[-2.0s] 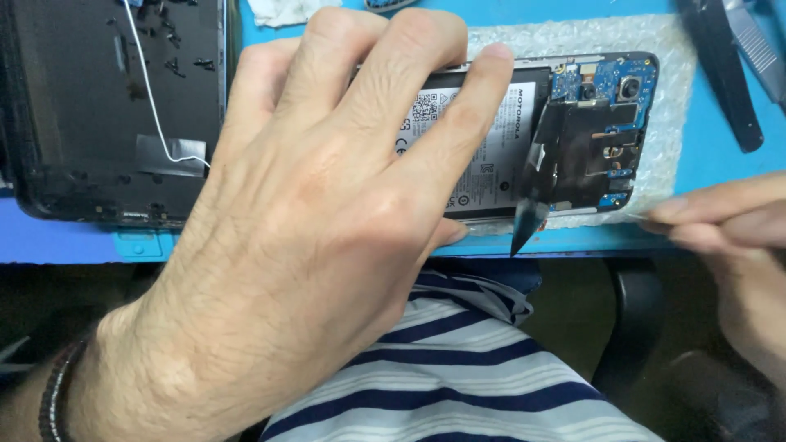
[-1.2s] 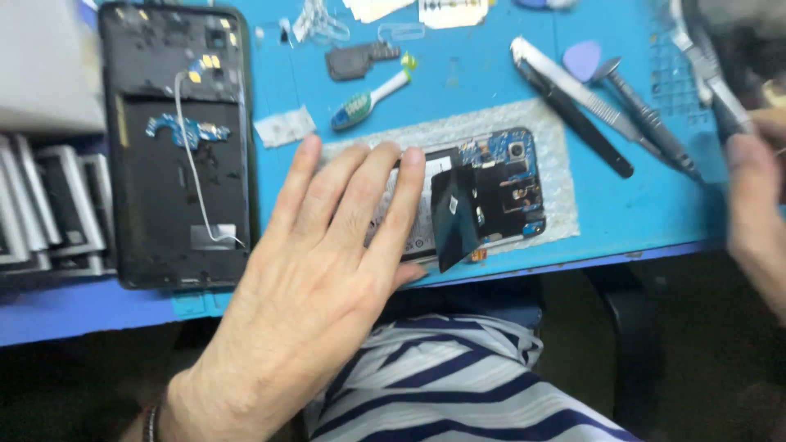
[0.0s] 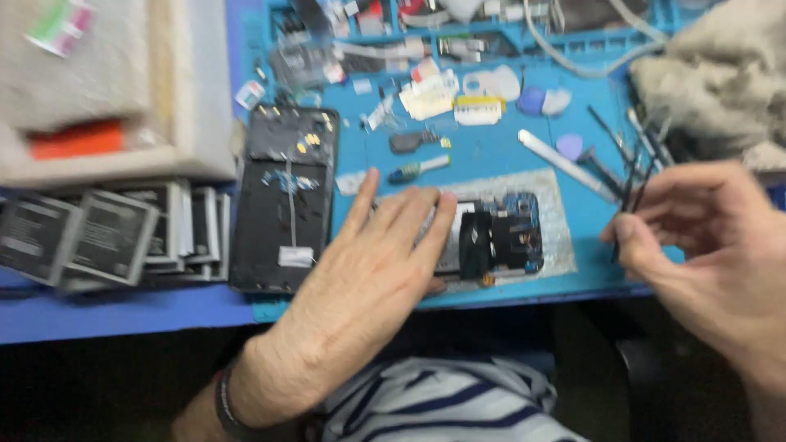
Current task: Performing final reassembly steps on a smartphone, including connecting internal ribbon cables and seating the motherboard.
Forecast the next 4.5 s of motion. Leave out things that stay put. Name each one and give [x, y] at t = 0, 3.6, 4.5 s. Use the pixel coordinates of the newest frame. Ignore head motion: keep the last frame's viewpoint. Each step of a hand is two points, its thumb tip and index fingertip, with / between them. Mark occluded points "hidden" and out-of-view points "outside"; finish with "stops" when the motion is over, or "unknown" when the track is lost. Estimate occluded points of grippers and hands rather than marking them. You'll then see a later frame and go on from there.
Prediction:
black curved tweezers: [631, 196] hidden [615, 218]
dark precision screwdriver: [605, 176] [605, 176] [740, 241]

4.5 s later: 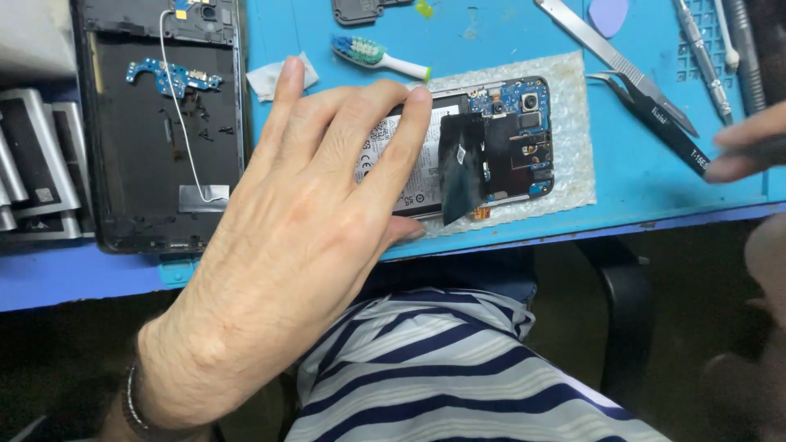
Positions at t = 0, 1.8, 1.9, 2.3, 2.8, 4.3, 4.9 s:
silver metal pry knife: [703, 61] hidden hidden hidden [618, 74] [561, 3] outside
dark precision screwdriver: [764, 150] [656, 94] [656, 94] [656, 94] [656, 94] hidden hidden
opened smartphone with blue motherboard: [420, 153] [423, 144] [428, 143] [422, 154] [427, 135] [413, 155] [410, 156]
left hand: [414, 227]/[423, 98] [384, 126]/[491, 74] [370, 136]/[482, 81] [388, 120]/[464, 68] [390, 132]/[433, 91] [462, 97]/[473, 119] [450, 75]/[466, 113]
right hand: [762, 216]/[707, 131] [698, 83]/[688, 108] unknown

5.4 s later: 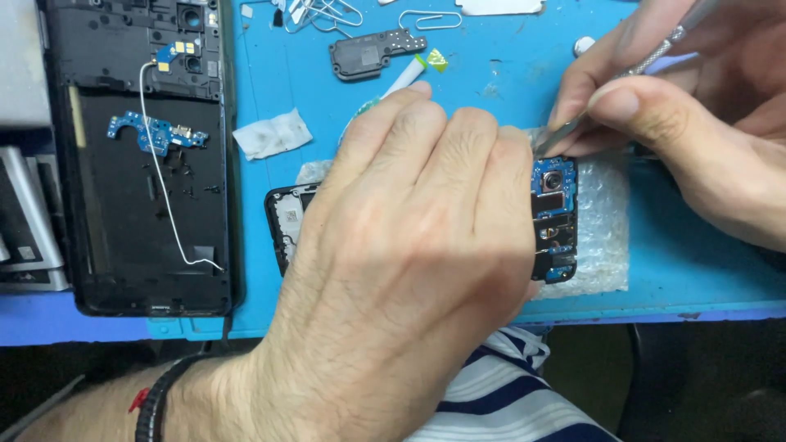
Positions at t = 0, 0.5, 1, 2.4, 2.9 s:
silver metal pry knife: [632, 72] [652, 75] [655, 75] [695, 161] [703, 160]
left hand: [477, 143]/[496, 193] [508, 257]/[486, 189] [455, 172]/[483, 202] [449, 157]/[471, 189] [560, 287]/[470, 191]
right hand: [595, 86]/[609, 77] [581, 113]/[559, 138] [589, 111]/[559, 133] [699, 149]/[624, 151] [682, 155]/[620, 150]

